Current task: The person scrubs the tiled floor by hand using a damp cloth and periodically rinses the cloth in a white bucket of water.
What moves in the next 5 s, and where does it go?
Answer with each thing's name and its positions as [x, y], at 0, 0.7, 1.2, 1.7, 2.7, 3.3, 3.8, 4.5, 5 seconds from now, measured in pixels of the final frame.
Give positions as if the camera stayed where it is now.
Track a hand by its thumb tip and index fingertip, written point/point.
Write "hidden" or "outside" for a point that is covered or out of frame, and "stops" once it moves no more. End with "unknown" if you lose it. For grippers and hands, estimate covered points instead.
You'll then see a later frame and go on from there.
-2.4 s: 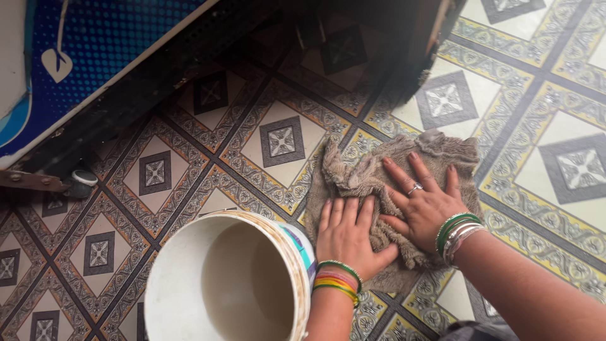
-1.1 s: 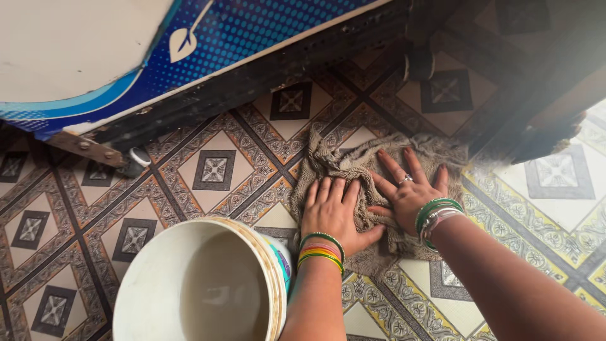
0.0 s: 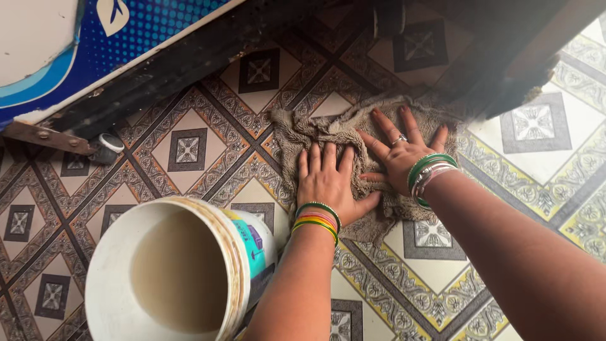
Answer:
grey-brown cleaning cloth: [363, 163] [391, 235] [410, 207] [450, 210] [335, 253] [330, 262] [308, 214] [316, 207] [344, 302]
left hand: [375, 196]/[346, 143] [409, 290]/[371, 226] [424, 250]/[395, 186] [458, 239]/[429, 178] [340, 295]/[307, 238] [329, 306]/[297, 249] [309, 253]/[278, 202] [317, 240]/[288, 190] outside/[319, 285]
right hand: [360, 181]/[359, 132] [393, 263]/[388, 208] [413, 225]/[412, 176] [456, 205]/[451, 164] [337, 254]/[332, 213] [331, 262]/[327, 225] [310, 212]/[307, 178] [319, 205]/[314, 171] [350, 302]/[342, 261]

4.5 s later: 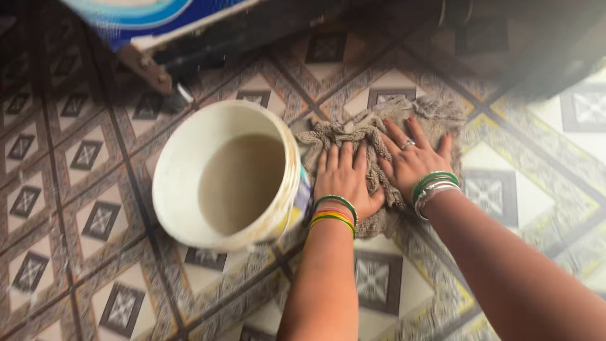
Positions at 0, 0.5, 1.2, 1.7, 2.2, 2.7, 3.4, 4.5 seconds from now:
grey-brown cleaning cloth: [381, 161] [397, 246] [387, 176] [388, 184] [390, 189] [387, 159] [393, 161] [393, 162]
left hand: [378, 189]/[360, 140] [398, 286]/[378, 222] [386, 208]/[370, 155] [388, 217]/[370, 164] [391, 218]/[373, 163] [389, 186]/[374, 135] [390, 202]/[379, 145] [393, 190]/[381, 135]
right hand: [383, 161]/[382, 132] [401, 249]/[397, 212] [389, 177]/[390, 147] [392, 187]/[392, 152] [395, 188]/[393, 154] [395, 158]/[398, 129] [398, 169]/[401, 140] [401, 158]/[401, 124]

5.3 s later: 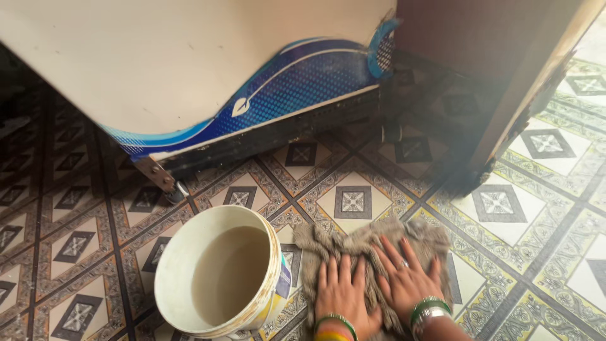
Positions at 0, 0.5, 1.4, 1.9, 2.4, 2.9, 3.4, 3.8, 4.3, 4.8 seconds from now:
grey-brown cleaning cloth: [374, 270] [376, 274] [414, 292] [476, 330] [475, 265] [477, 294] outside [470, 309] [464, 259] [463, 272]
left hand: [376, 309]/[357, 255] [376, 303]/[361, 249] [419, 329]/[397, 269] outside/[453, 320] [468, 283]/[462, 234] [471, 317]/[471, 269] outside outside/[445, 303] [468, 324]/[438, 249] [471, 340]/[442, 267]
right hand: [382, 279]/[376, 246] [381, 271]/[380, 240] [425, 297]/[422, 261] outside/[485, 310] [477, 259]/[483, 229] [484, 300]/[488, 262] outside outside/[481, 312] outside/[470, 256] outside/[475, 286]

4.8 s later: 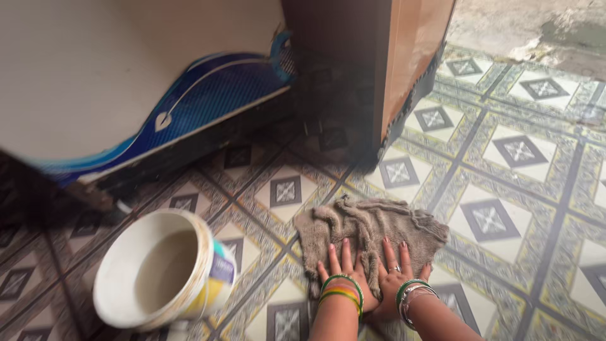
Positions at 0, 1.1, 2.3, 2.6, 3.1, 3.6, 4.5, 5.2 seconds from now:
grey-brown cleaning cloth: [369, 246] [249, 310] [294, 324] [300, 326] [293, 329] [284, 332] hidden [302, 323]
white plastic bucket: [165, 271] [275, 336] outside stops
left hand: [379, 303]/[355, 246] outside outside/[295, 312] [286, 333]/[281, 313] outside [312, 330]/[288, 297] outside outside/[297, 316]
right hand: [367, 321]/[382, 256] [237, 316]/[258, 266] outside/[313, 320] [319, 325]/[316, 308] [322, 337]/[328, 328] [281, 334]/[289, 314] [326, 328]/[324, 324] [305, 290]/[301, 301]

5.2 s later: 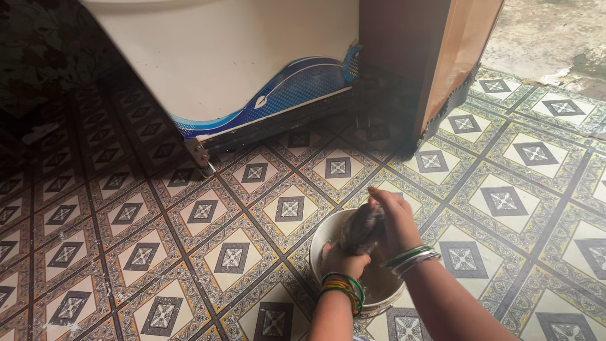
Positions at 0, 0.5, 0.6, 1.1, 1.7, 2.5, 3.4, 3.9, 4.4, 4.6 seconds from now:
grey-brown cleaning cloth: [361, 230] [342, 239] [339, 238] [347, 239] [345, 244] [350, 247] [349, 243] [341, 244] [348, 245] [349, 247]
left hand: [372, 257]/[350, 239] [340, 242]/[332, 229] [342, 244]/[325, 230] [370, 240]/[346, 226] [362, 237]/[335, 237] [331, 223]/[355, 228] [367, 238]/[349, 230] [354, 237]/[332, 241] [351, 241]/[352, 235] [361, 246]/[358, 235]
right hand: [373, 195]/[369, 204] [361, 241]/[357, 217] [354, 238]/[358, 225] [350, 280]/[361, 237] [346, 279]/[357, 248] [347, 263]/[356, 244] [352, 274]/[363, 246] [347, 267]/[360, 250] [356, 266]/[356, 241] [353, 275]/[362, 228]

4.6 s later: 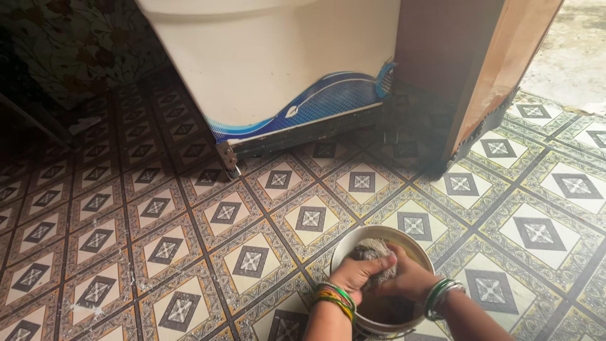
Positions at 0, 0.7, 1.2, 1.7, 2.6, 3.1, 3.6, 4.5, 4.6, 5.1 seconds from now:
grey-brown cleaning cloth: [375, 260] [374, 244] [379, 248] [386, 258] [380, 264] [387, 277] [380, 275] [405, 273] [397, 277] [393, 282]
left hand: [389, 259]/[386, 249] [394, 238]/[366, 243] [374, 226]/[363, 235] [359, 239]/[361, 237] [374, 236]/[351, 243] [385, 232]/[382, 235] [374, 233]/[375, 253] [370, 239]/[379, 227] [386, 240]/[377, 235] [373, 223]/[375, 241]
right hand: [377, 289]/[389, 242] [378, 264]/[394, 252] [380, 271]/[401, 245] [403, 238]/[375, 259] [373, 255]/[368, 269] [378, 262]/[367, 275] [372, 299]/[391, 275] [405, 236]/[378, 255] [398, 243]/[377, 265] [373, 285]/[401, 248]

